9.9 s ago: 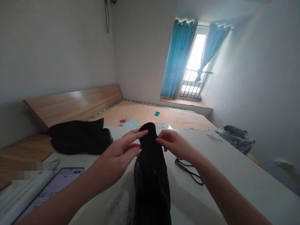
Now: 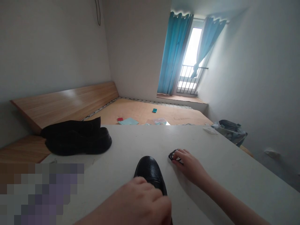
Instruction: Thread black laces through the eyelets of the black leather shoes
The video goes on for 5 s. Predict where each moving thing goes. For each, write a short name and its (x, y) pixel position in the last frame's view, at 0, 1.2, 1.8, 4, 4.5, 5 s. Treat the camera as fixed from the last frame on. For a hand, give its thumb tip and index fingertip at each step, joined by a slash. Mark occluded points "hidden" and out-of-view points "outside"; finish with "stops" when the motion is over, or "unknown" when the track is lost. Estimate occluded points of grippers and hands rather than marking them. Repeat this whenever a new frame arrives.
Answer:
black shoelace: (175, 157) (151, 147) (153, 149) (149, 166) (136, 162) (132, 187)
right hand: (175, 159)/(175, 162) (196, 129)/(193, 128) (173, 176)/(181, 179) (169, 149)/(171, 157) (160, 161)/(156, 167) (159, 166)/(150, 166)

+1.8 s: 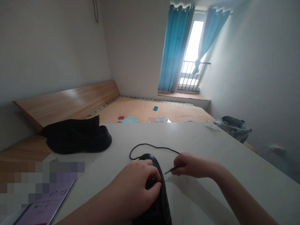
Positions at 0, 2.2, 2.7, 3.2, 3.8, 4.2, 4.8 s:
black shoelace: (152, 146) (147, 163) (132, 160) (128, 186) (129, 174) (132, 171) (135, 164)
black leather shoe: (154, 195) (150, 193) (150, 193) (150, 193) (143, 193) (147, 192) (145, 196)
right hand: (172, 173)/(181, 177) (168, 146)/(170, 155) (158, 158)/(155, 165) (157, 164)/(148, 164) (156, 189)/(140, 200) (154, 174)/(143, 179) (143, 183)/(140, 182)

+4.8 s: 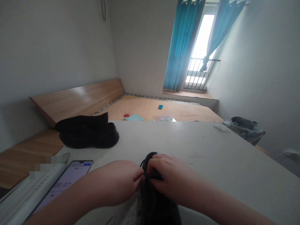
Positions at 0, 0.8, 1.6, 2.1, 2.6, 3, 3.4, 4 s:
black shoelace: (145, 162) (143, 171) (148, 160) (144, 159) (202, 170) (177, 171) (176, 169) (174, 169)
black leather shoe: (157, 195) (160, 190) (160, 190) (160, 190) (161, 193) (162, 191) stops
left hand: (142, 178)/(135, 195) (132, 156)/(130, 163) (151, 143)/(149, 130) (147, 143)/(157, 135) (159, 159)/(165, 160) (160, 148)/(160, 147) (158, 149)/(157, 152) (161, 146)/(162, 149)
right hand: (154, 182)/(150, 180) (157, 149)/(161, 155) (152, 156)/(154, 159) (161, 143)/(162, 148) (253, 92)/(253, 104) (160, 143)/(163, 148) (166, 138)/(161, 136) (164, 150)/(171, 143)

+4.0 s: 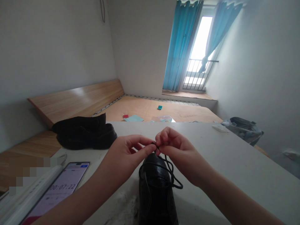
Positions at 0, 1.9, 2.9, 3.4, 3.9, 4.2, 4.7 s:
black shoelace: (169, 170) (186, 178) (157, 170) (157, 174) (157, 176) (156, 176) (154, 176)
right hand: (158, 151)/(166, 144) (203, 137)/(216, 169) (205, 106)/(212, 114) (177, 138)/(180, 149) (191, 185)/(190, 197) (186, 195)/(183, 205) (177, 196)/(177, 196)

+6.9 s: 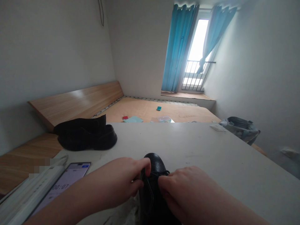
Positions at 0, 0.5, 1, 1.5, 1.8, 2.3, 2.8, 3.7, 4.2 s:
black shoelace: (157, 175) (159, 174) (157, 169) (159, 170) (160, 167) (160, 170) (156, 171) (164, 176) (158, 177)
left hand: (141, 182)/(145, 183) (142, 182)/(146, 191) (143, 181)/(152, 183) (147, 137)/(150, 136) (151, 138)/(152, 156) (154, 160)/(149, 180) (152, 166)/(147, 183) (153, 174)/(154, 178) (156, 204)/(165, 176)
right hand: (168, 194)/(166, 201) (159, 181)/(156, 183) (155, 168)/(157, 170) (170, 138)/(171, 148) (159, 139)/(159, 138) (148, 153)/(141, 148) (146, 161)/(143, 163) (181, 177)/(183, 186) (174, 217)/(178, 215)

